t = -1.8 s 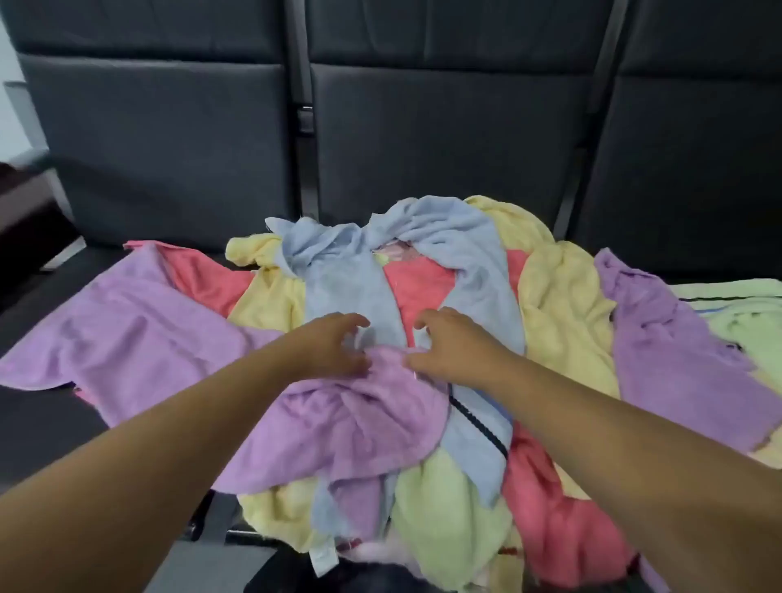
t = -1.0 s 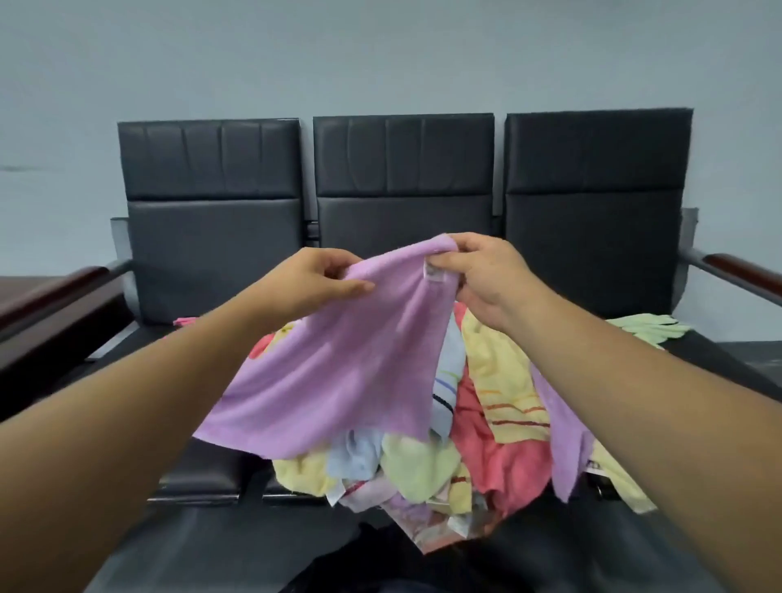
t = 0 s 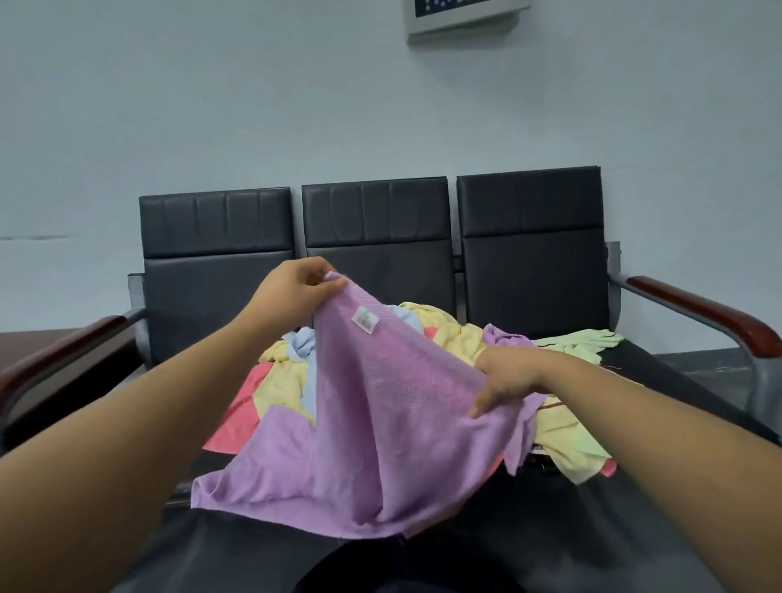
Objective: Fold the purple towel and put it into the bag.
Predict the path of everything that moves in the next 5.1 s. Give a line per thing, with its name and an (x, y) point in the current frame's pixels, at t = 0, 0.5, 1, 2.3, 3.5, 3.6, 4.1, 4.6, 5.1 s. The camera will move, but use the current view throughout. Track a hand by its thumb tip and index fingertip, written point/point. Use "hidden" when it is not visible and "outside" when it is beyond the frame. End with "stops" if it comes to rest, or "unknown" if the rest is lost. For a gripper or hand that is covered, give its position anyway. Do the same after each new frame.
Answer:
purple towel: (379, 428) (380, 351) (413, 432) (397, 483) (401, 481) (398, 478) (401, 455) (393, 429) (391, 474)
left hand: (343, 279)/(340, 289) (303, 237)/(307, 247) (300, 277)/(296, 288) (384, 330)/(373, 335) (359, 351)/(345, 353) (357, 351)/(353, 349) (344, 328)/(345, 331) (384, 411)/(381, 400) (375, 393)/(397, 392)
right hand: (470, 414)/(494, 391) (516, 219)/(509, 218) (506, 257)/(509, 262) (413, 337)/(405, 334) (448, 364)/(446, 354) (447, 363)/(440, 358) (432, 332)/(416, 333) (406, 320)/(401, 314) (425, 373)/(412, 389)

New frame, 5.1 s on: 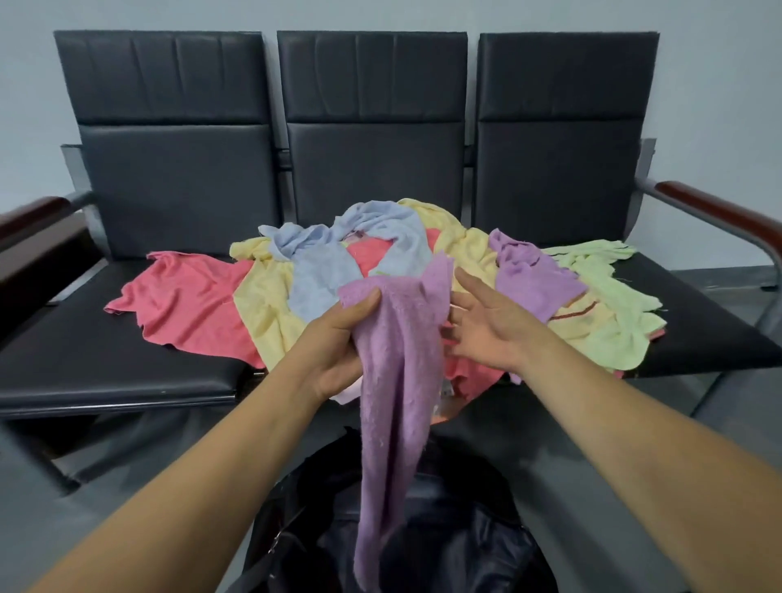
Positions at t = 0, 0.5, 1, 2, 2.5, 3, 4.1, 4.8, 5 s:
purple towel: (398, 385) (412, 398) (403, 380) (408, 382) (405, 402) (409, 391) (409, 372) (409, 391) (427, 418)
left hand: (383, 295)/(408, 295) (383, 353)/(387, 335) (374, 316)/(387, 319) (360, 316)/(360, 328) (353, 330)/(360, 327) (359, 339)/(370, 318) (352, 307)/(355, 310) (377, 344)/(377, 331) (379, 376)/(388, 357)
right hand: (443, 273)/(423, 293) (430, 333)/(425, 334) (456, 307)/(432, 301) (449, 328)/(451, 322) (454, 317)/(448, 314) (460, 322)/(459, 313) (461, 305)/(466, 306) (433, 357)/(453, 286) (439, 361)/(433, 311)

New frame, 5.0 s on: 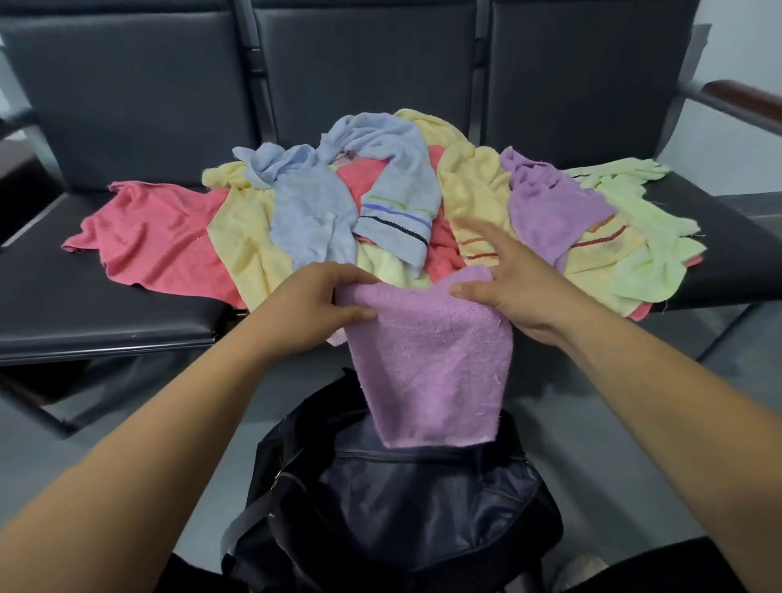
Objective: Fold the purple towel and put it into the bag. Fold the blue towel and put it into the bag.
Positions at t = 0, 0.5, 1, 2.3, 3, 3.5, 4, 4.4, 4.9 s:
purple towel: (431, 361) (404, 338) (423, 335) (407, 296) (388, 402) (369, 454) (354, 468) stops
left hand: (373, 313)/(384, 290) (363, 265)/(375, 262) (370, 293)/(370, 290) (342, 239)/(337, 229) (342, 365)/(340, 377) (355, 436)/(338, 442) (317, 481)/(309, 485) (346, 410)/(347, 423) (340, 262)/(347, 265)
right hand: (445, 294)/(439, 233) (451, 295)/(451, 283) (460, 313)/(446, 281) (468, 251)/(475, 239) (427, 375)/(423, 374) (397, 449)/(400, 453) (392, 489)/(398, 477) (406, 417)/(412, 420) (407, 278)/(413, 285)

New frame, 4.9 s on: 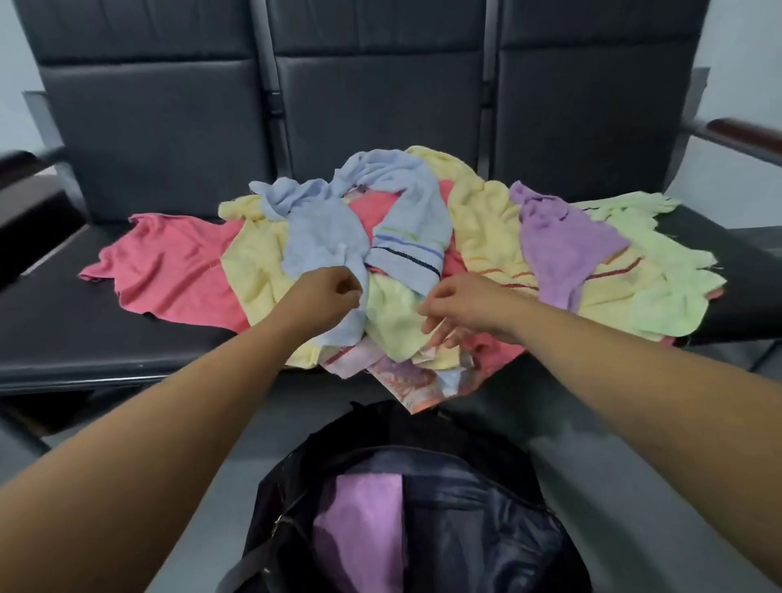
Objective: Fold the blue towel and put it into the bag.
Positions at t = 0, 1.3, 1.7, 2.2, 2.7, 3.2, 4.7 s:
light blue striped towel: (412, 210) (401, 219) (394, 233) (444, 230) (454, 327) (434, 370) (405, 412)
left hand: (351, 294)/(358, 297) (367, 114)/(354, 157) (357, 248)/(324, 244) (257, 70)/(276, 166) (294, 95)/(231, 88) (228, 200)/(192, 205) (406, 182)/(393, 217)
right hand: (419, 310)/(425, 318) (447, 122)/(446, 147) (506, 75)/(498, 112) (572, 195)/(575, 180) outside (619, 151)/(609, 150) (424, 219)/(420, 212)

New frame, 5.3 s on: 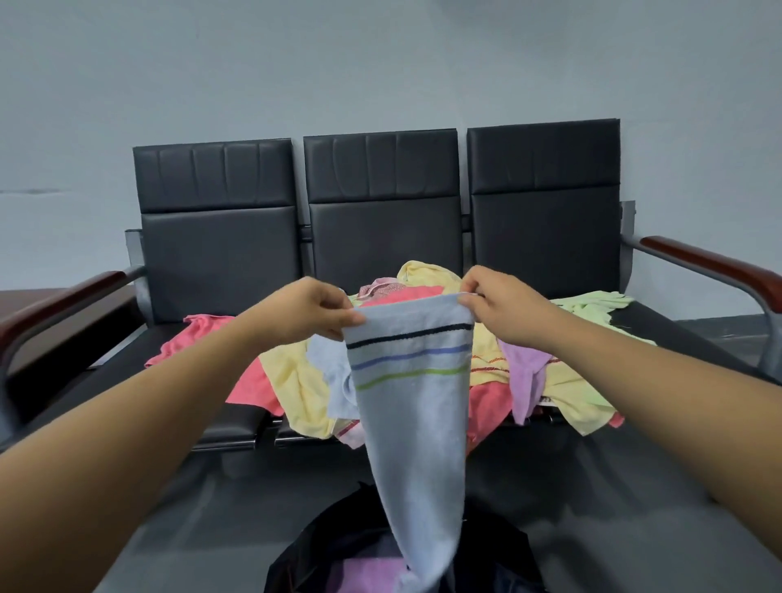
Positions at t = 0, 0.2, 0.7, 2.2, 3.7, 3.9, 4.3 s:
light blue striped towel: (415, 428) (418, 398) (406, 417) (410, 440) (409, 428) (403, 424) (412, 435)
left hand: (368, 321)/(352, 333) (379, 253)/(366, 265) (353, 272)/(355, 270) (392, 404)/(396, 401) (386, 353)/(395, 351) (372, 378)/(375, 369) (379, 363)/(393, 365)
right hand: (463, 294)/(466, 302) (464, 245)/(461, 244) (465, 264)/(458, 255) (425, 322)/(412, 323) (434, 367)/(420, 365) (437, 379)/(428, 376) (441, 351)/(434, 349)

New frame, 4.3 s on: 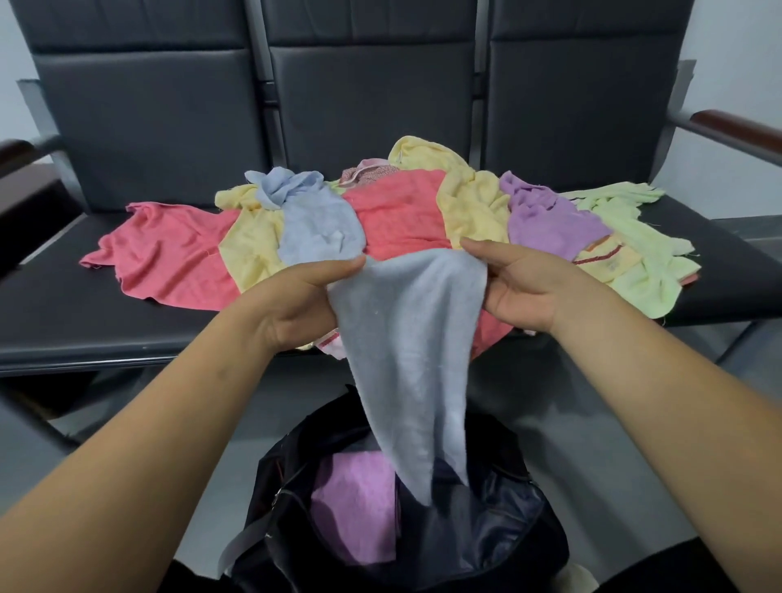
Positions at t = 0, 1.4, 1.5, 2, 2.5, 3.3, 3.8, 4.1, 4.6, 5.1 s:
light blue striped towel: (412, 355) (410, 362) (401, 362) (411, 353) (427, 342) (420, 334) (414, 316) (419, 315) (425, 355) (423, 350)
left hand: (369, 265)/(388, 267) (358, 282)/(362, 275) (353, 277)/(330, 292) (355, 275)/(361, 273) (368, 271)/(373, 260) (359, 260)/(349, 274) (344, 232)/(349, 243) (385, 297)/(363, 213) (379, 314)/(384, 298) (377, 277)/(379, 279)
right hand: (454, 249)/(443, 246) (453, 276)/(443, 267) (457, 271)/(458, 263) (461, 269)/(455, 265) (473, 252)/(452, 247) (476, 252)/(474, 249) (476, 235)/(473, 232) (444, 284)/(453, 201) (445, 340)/(436, 306) (462, 283)/(458, 271)

